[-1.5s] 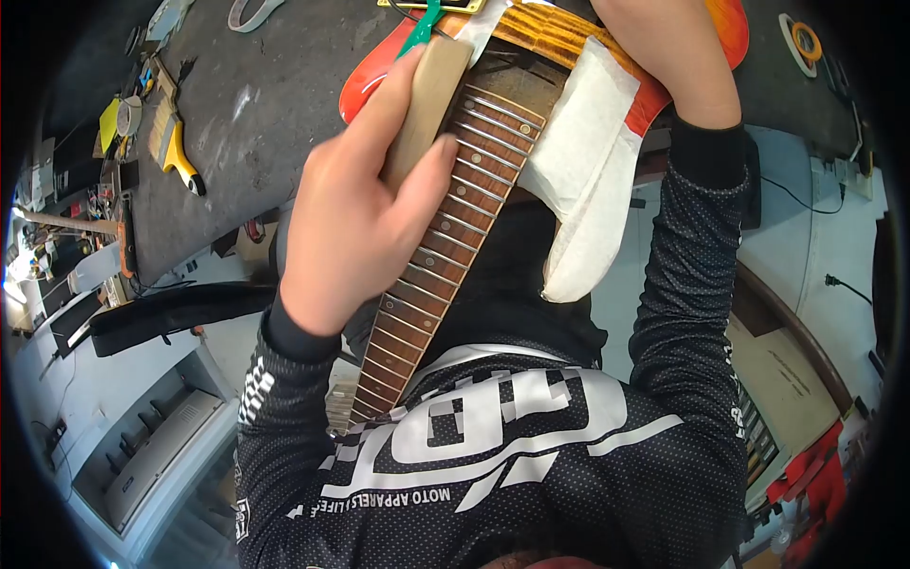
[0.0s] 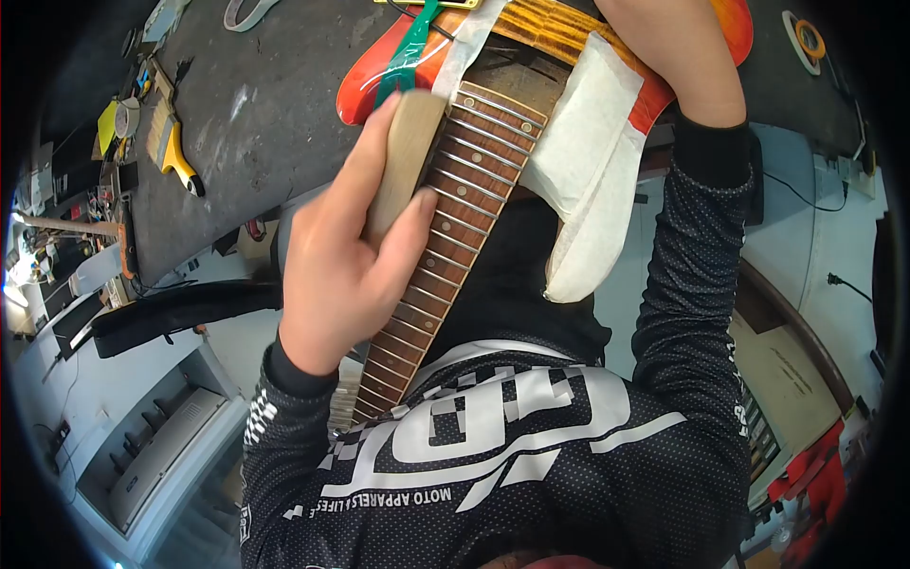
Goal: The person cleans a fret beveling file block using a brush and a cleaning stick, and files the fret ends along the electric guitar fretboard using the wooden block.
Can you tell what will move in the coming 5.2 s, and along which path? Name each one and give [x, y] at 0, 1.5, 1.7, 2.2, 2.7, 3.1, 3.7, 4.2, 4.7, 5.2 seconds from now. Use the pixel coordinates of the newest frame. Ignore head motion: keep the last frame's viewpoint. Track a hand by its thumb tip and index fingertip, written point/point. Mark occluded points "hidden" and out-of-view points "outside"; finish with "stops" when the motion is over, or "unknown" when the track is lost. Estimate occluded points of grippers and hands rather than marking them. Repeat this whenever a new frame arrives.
wooden fret beveling file block: [404, 165] [412, 142] [430, 95] [415, 135] [412, 143] [424, 115] [380, 237] [399, 189] [399, 191] [380, 245]
left hand: [428, 182]/[402, 85] [435, 170]/[407, 71] [447, 138]/[423, 38] [440, 160]/[416, 67] [438, 169]/[415, 68] [439, 162]/[415, 64] [400, 258]/[370, 162] [416, 232]/[383, 126] [412, 236]/[380, 135] [403, 262]/[370, 166]

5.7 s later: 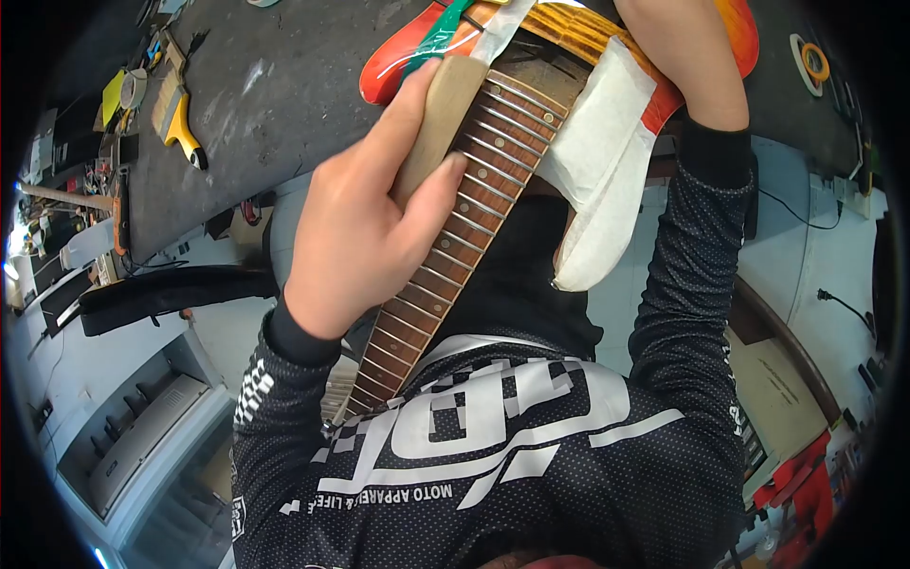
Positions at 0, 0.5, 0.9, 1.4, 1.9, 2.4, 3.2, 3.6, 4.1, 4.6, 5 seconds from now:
wooden fret beveling file block: [439, 125] [426, 148] [445, 112] [424, 157] [421, 166] [433, 138] [429, 146] [436, 131] [439, 121] [464, 76] [431, 139]
left hand: [451, 167]/[433, 61] [443, 185]/[427, 78] [453, 161]/[441, 56] [444, 190]/[426, 85] [434, 204]/[415, 102] [438, 195]/[420, 90] [446, 188]/[425, 82] [461, 153]/[445, 58] [461, 150]/[448, 54] [477, 119]/[456, 40] [461, 155]/[445, 71]

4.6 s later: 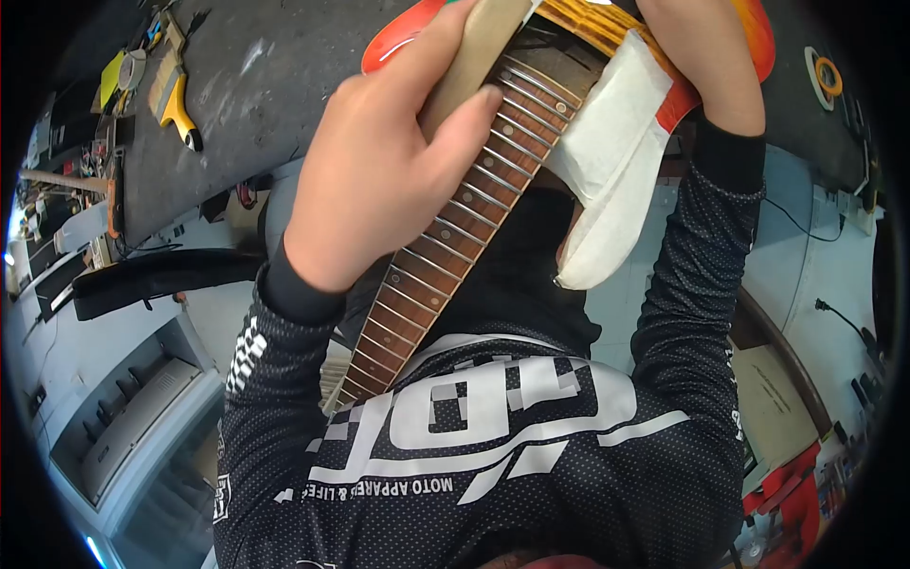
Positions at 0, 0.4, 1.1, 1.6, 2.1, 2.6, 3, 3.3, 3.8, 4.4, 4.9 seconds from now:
wooden fret beveling file block: [473, 60] [434, 124] [394, 221] [206, 100] [203, 120] stops
orange sunburst electric guitar: [542, 83] [540, 80] [549, 84] [611, 109] [668, 144] [609, 106] [586, 79] [576, 70] [588, 71] [693, 134] [747, 198]
yellow-handled paintbrush: [172, 101] [172, 101] [172, 101] [172, 101] [183, 120] [90, 121] outside [296, 15] [67, 168] [187, 115] hidden
left hand: [485, 105]/[467, 22] [466, 142]/[454, 53] [397, 262]/[376, 161] [221, 116]/[188, 74] [167, 129]/[174, 97] [85, 139]/[69, 132] outside outside [67, 162]/[53, 155] [168, 138]/[169, 111] [164, 128]/[169, 101]
right hand: outside outside outside outside [771, 30]/[761, 11] [775, 31]/[765, 16] [773, 32]/[766, 18] [771, 31]/[765, 18] [778, 30]/[771, 18] [786, 35]/[774, 18] [800, 56]/[794, 33]

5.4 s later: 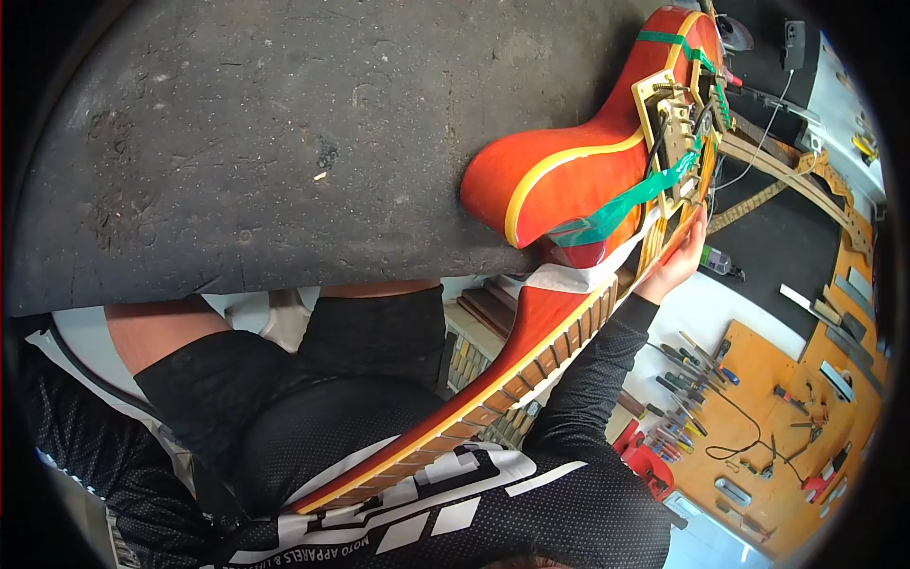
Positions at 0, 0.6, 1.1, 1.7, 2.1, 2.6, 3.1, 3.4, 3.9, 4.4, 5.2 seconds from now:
wooden fret beveling file block: hidden hidden hidden hidden hidden hidden [509, 536] outside [401, 522] [349, 486] [373, 441]
orange sunburst electric guitar: [604, 299] [600, 299] [568, 277] [479, 192] [490, 158] [509, 153] [636, 367] stops
right hand: [701, 226]/[701, 204] [701, 228]/[700, 204] [696, 222]/[698, 204] [695, 215]/[696, 201] [691, 210]/[694, 197] [701, 232]/[700, 216] outside outside outside outside outside/[615, 510]

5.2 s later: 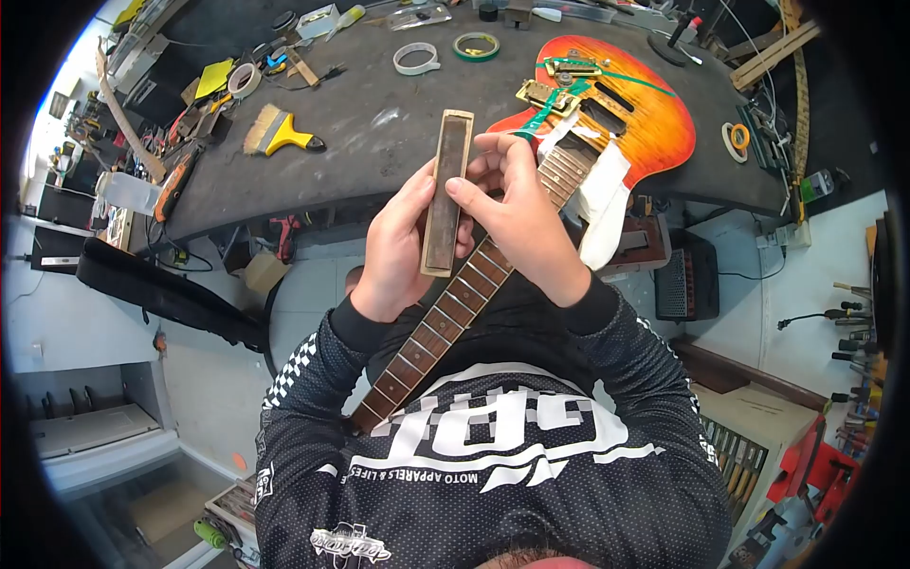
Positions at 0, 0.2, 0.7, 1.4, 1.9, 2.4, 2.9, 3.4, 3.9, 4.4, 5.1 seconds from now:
wooden fret beveling file block: [446, 192] [448, 194] [453, 189] [557, 102] [543, 65] [431, 38] [437, 19] [442, 26] [471, 25] [450, 57] [432, 85]
wooden cleaning stick brush: [301, 65] [301, 65] [301, 65] [288, 48] [278, 34] [442, 78] [385, 125] [441, 105] [416, 114] [429, 61] outside
left hand: [428, 180]/[463, 155] [431, 190]/[463, 153] [441, 189]/[465, 150] [325, 54]/[303, 62] [288, 65]/[279, 67] [385, 112]/[392, 132] [353, 147]/[356, 159] [371, 141]/[374, 148] [377, 134]/[378, 147] [369, 113]/[372, 132] [345, 64]/[352, 89]
right hand: [450, 186]/[478, 149] [453, 190]/[479, 149] [468, 178]/[478, 148] [580, 84]/[534, 87] [557, 41]/[513, 48] outside/[415, 21] outside/[405, 2] outside/[414, 7] outside/[435, 8] [485, 12]/[423, 29] [454, 30]/[401, 50]

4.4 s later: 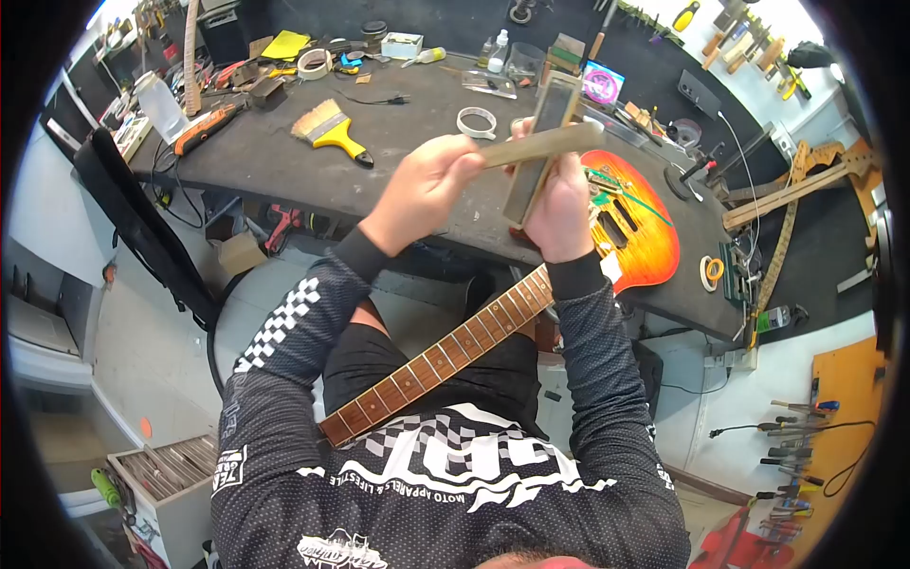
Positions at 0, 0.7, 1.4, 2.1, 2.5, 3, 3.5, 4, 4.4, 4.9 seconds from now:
wooden fret beveling file block: [542, 149] [525, 166] [542, 172] [561, 156] [598, 150] [594, 142] [616, 154] [598, 155] [609, 158] [635, 169]
wooden cleaning stick brush: [529, 147] [537, 80] [572, 81] [583, 127] [545, 170] [551, 199] [519, 209] [570, 236] [576, 222] [541, 223]
left hand: [470, 165]/[455, 178] [478, 118]/[463, 137] [505, 111]/[495, 131] [520, 153]/[506, 169] [511, 187]/[498, 201] [508, 211]/[492, 222] [481, 226]/[465, 233] [512, 235]/[496, 234] [519, 226]/[502, 226] [500, 232]/[489, 227]
right hand: [583, 129]/[532, 118] [562, 135]/[514, 128] [585, 133]/[540, 125] [603, 126]/[563, 110] [620, 128]/[579, 115] [629, 123]/[582, 110] [655, 130]/[601, 100] [653, 135]/[595, 110] [656, 139]/[601, 113] [677, 153]/[627, 122]

